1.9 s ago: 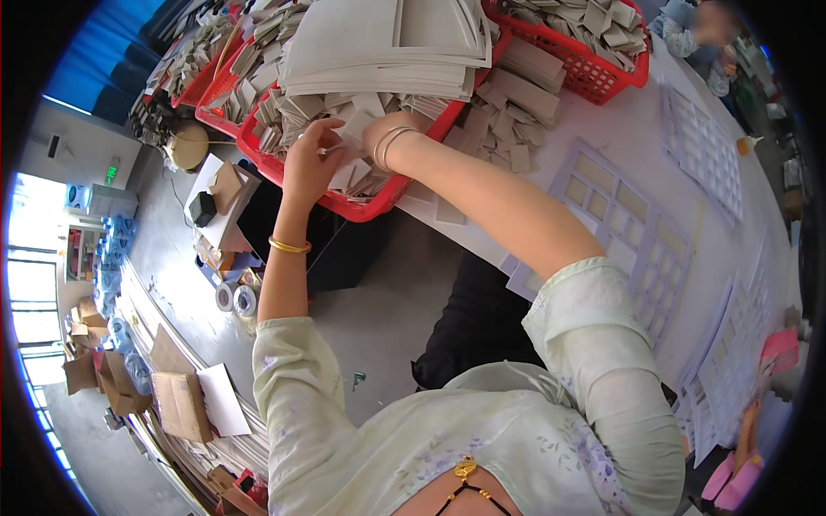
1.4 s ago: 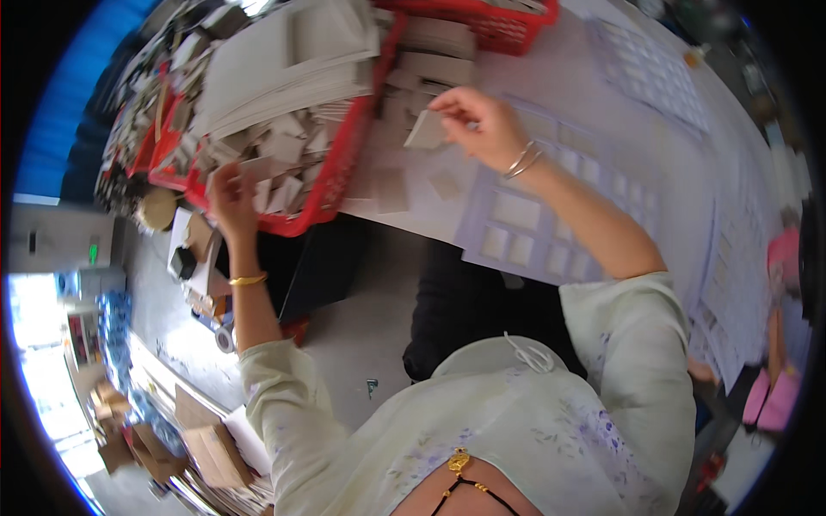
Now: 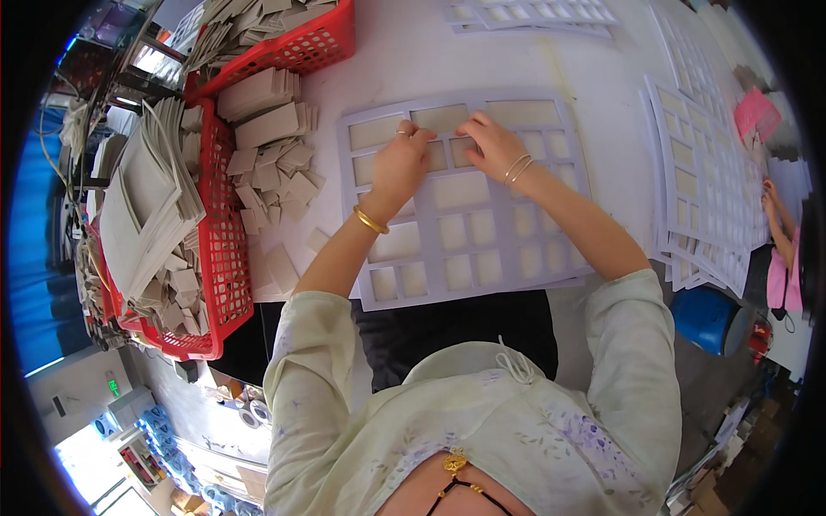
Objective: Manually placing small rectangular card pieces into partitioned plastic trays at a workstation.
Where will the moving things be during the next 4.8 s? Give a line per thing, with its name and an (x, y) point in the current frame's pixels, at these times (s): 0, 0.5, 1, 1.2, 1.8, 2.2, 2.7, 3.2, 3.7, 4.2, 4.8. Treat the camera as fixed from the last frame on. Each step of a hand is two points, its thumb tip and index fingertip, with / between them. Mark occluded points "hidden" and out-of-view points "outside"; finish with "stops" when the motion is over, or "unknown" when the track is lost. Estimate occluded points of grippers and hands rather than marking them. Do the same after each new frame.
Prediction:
rectangular gray card: (281, 268) (281, 268) (281, 268) (281, 268) (290, 272) (296, 275) (387, 245) (394, 243) stops
rectangular gray card: (258, 271) (258, 271) hidden hidden hidden (266, 236) (427, 183) (421, 180) (386, 202) stops
left hand: (423, 153)/(429, 147) (385, 170)/(403, 158) (285, 286)/(269, 280) (300, 275)/(273, 274) (314, 285)/(286, 280) (307, 291)/(282, 279) (370, 265)/(366, 242) (381, 258)/(386, 235) (371, 266)/(365, 244) (381, 242)/(378, 221) (335, 244)/(309, 228)
right hand: (470, 152)/(466, 141) (477, 160)/(470, 163) (460, 131)/(446, 125) (339, 194)/(327, 190) (272, 261)/(265, 244) (296, 228)/(287, 213) (456, 172)/(458, 165) (451, 167)/(451, 163) (406, 182)/(407, 180) (413, 193)/(410, 195) (356, 172)/(349, 165)

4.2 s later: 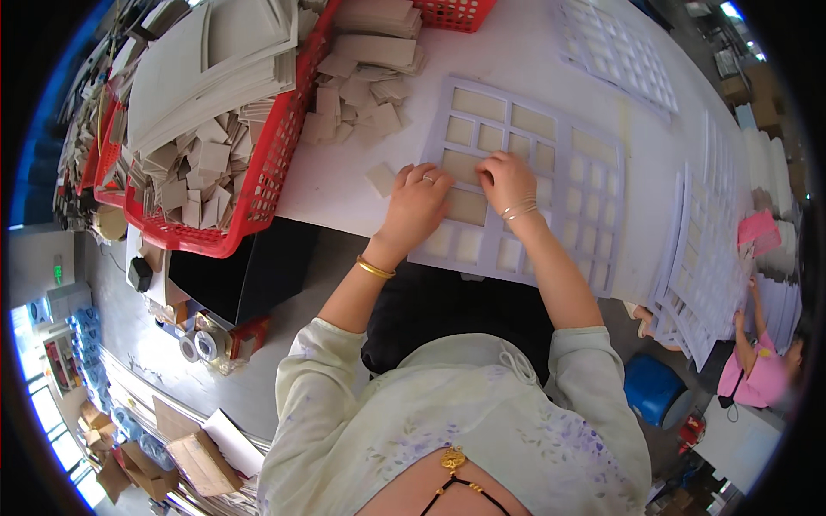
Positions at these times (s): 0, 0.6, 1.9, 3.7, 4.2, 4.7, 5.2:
lavender partitioned tray: (527, 184) (527, 184) (527, 184) (539, 202) (567, 195) (706, 258) (704, 264)
small square gray card: (381, 179) hidden (433, 222) (433, 236) (433, 236) (433, 236) hidden
left hand: (443, 202)/(453, 180) (390, 188)/(373, 160) (428, 228)/(430, 220) (421, 262)/(421, 220) (416, 260)/(416, 215) (418, 251)/(413, 215) (417, 205)/(416, 181)
right hand: (485, 172)/(482, 172) (445, 130)/(442, 120) (473, 235)/(474, 231) (590, 262)/(610, 252) (644, 276)/(641, 269) (738, 345)/(736, 344) (691, 179)/(695, 166)

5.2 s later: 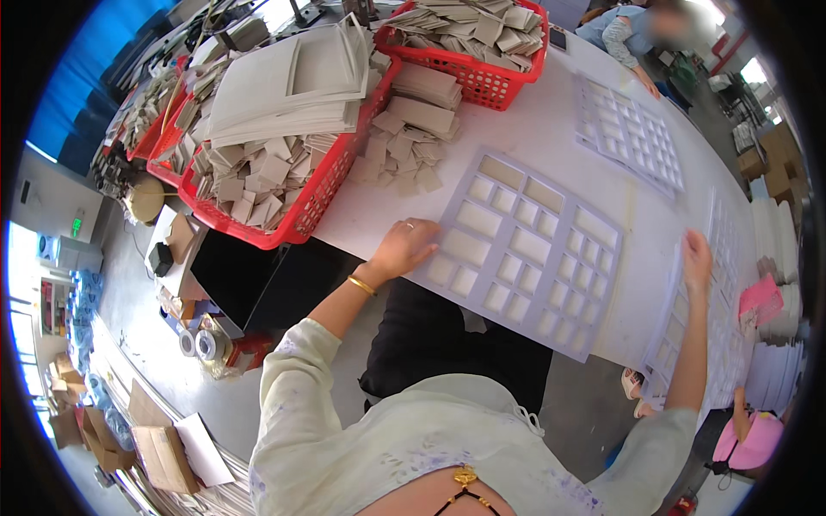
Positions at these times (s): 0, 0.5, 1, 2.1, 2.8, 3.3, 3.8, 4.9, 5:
long gray card strip: (421, 115) (421, 115) (441, 113) (590, 227) stops
left hand: (434, 251)/(437, 230) (433, 241)/(434, 221) (433, 241)/(433, 223) (427, 244)/(436, 221) (430, 244)/(436, 221) (429, 239)/(429, 210) (275, 175)/(263, 165) (274, 169)/(273, 161) (275, 163)/(274, 155)
right hand: (686, 245)/(690, 233) (454, 136)/(460, 113) (465, 137)/(471, 119) (606, 249)/(608, 233) (605, 246)/(603, 243) (600, 218)/(603, 212) (374, 186)/(372, 181) (404, 236)/(405, 234) (410, 235)/(413, 235)

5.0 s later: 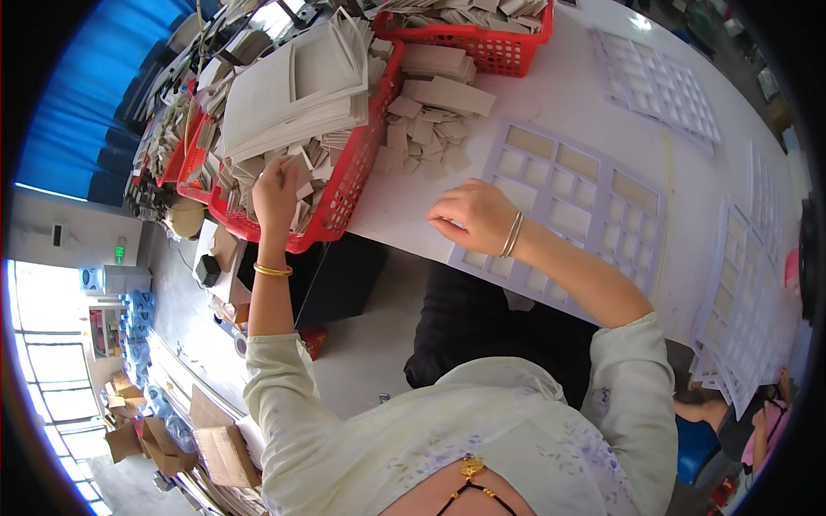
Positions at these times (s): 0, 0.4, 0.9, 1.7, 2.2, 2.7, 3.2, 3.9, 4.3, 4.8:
small square gray card: (296, 169) (413, 206) (489, 162) (508, 166) stops
small square gray card: hidden (429, 194) (540, 162) (536, 171) (532, 176) hidden hidden hidden hidden (535, 175)
left hand: (295, 168)/(293, 161) (418, 194)/(417, 186) (481, 156)/(482, 144) (508, 157)/(513, 156) (493, 175)/(502, 173) (386, 211)/(399, 202) (294, 192)/(277, 175) (287, 185)/(281, 180) (288, 188)/(290, 176) (285, 184)/(283, 176)
right hand: (437, 222)/(440, 221) (435, 197)/(440, 182) (545, 162)/(548, 159) (542, 172)/(541, 164) (541, 175)/(531, 168) (540, 189)/(530, 182) (544, 196)/(531, 181) (527, 195)/(521, 186) stops

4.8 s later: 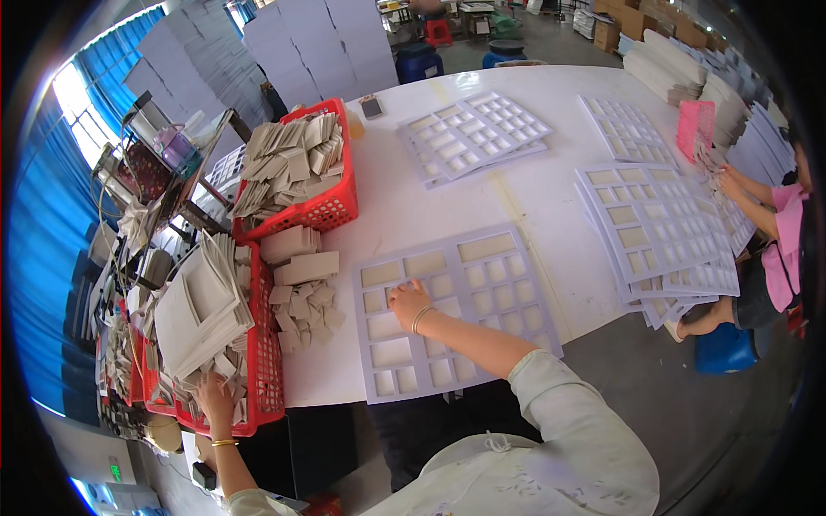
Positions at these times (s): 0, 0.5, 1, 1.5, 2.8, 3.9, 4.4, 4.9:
small square gray card: hidden (197, 357) (403, 337) (420, 286) (424, 288) (424, 288) hidden hidden
small square gray card: hidden hidden (411, 325) (448, 278) (447, 282) hidden (439, 284) hidden
left hand: (225, 386)/(220, 381) (207, 371)/(195, 365) (398, 336)/(395, 327) (412, 280)/(410, 278) (334, 361)/(340, 355) (239, 364)/(236, 360) (319, 358)/(317, 356) (263, 399)/(256, 398)
right hand: (404, 311)/(396, 306) (405, 311)/(398, 302) (418, 322)/(416, 317) (456, 271)/(451, 264) (456, 289)/(452, 288) (411, 272)/(403, 270) (352, 297)/(347, 294) (341, 331)/(335, 328)

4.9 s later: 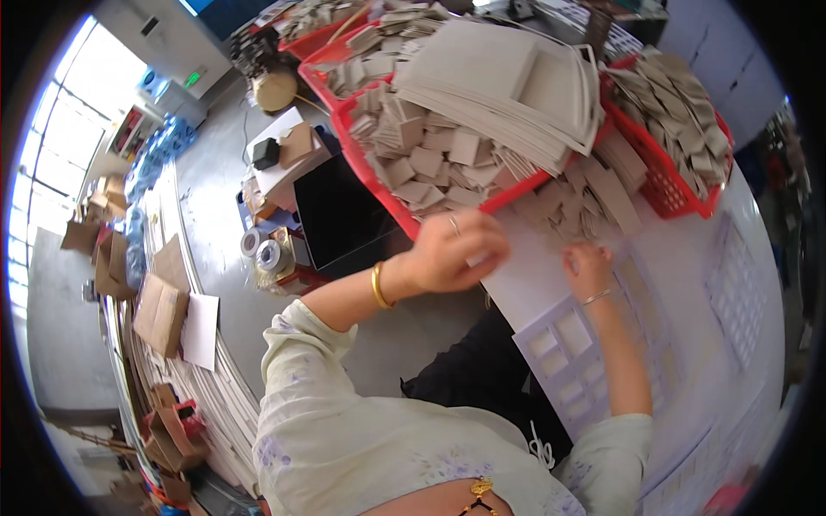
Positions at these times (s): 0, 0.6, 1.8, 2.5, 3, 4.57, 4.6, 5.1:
small stack of gray cards: hidden hidden (442, 14) (441, 15) (418, 6) (555, 251) (557, 259) (538, 252)
left hand: (496, 250)/(500, 247) (357, 51)/(344, 42) (427, 28)/(449, 16) (435, 31)/(453, 25) (403, 27)/(427, 13) (532, 273)/(558, 241) (527, 274)/(557, 247) (518, 257)/(541, 243)
right hand: (565, 260)/(565, 252) (517, 293)/(524, 267) (510, 310)/(516, 284) (516, 300)/(517, 282) (517, 296)/(517, 280) (649, 311)/(641, 296) (641, 309)/(633, 297) (537, 268)/(554, 253)

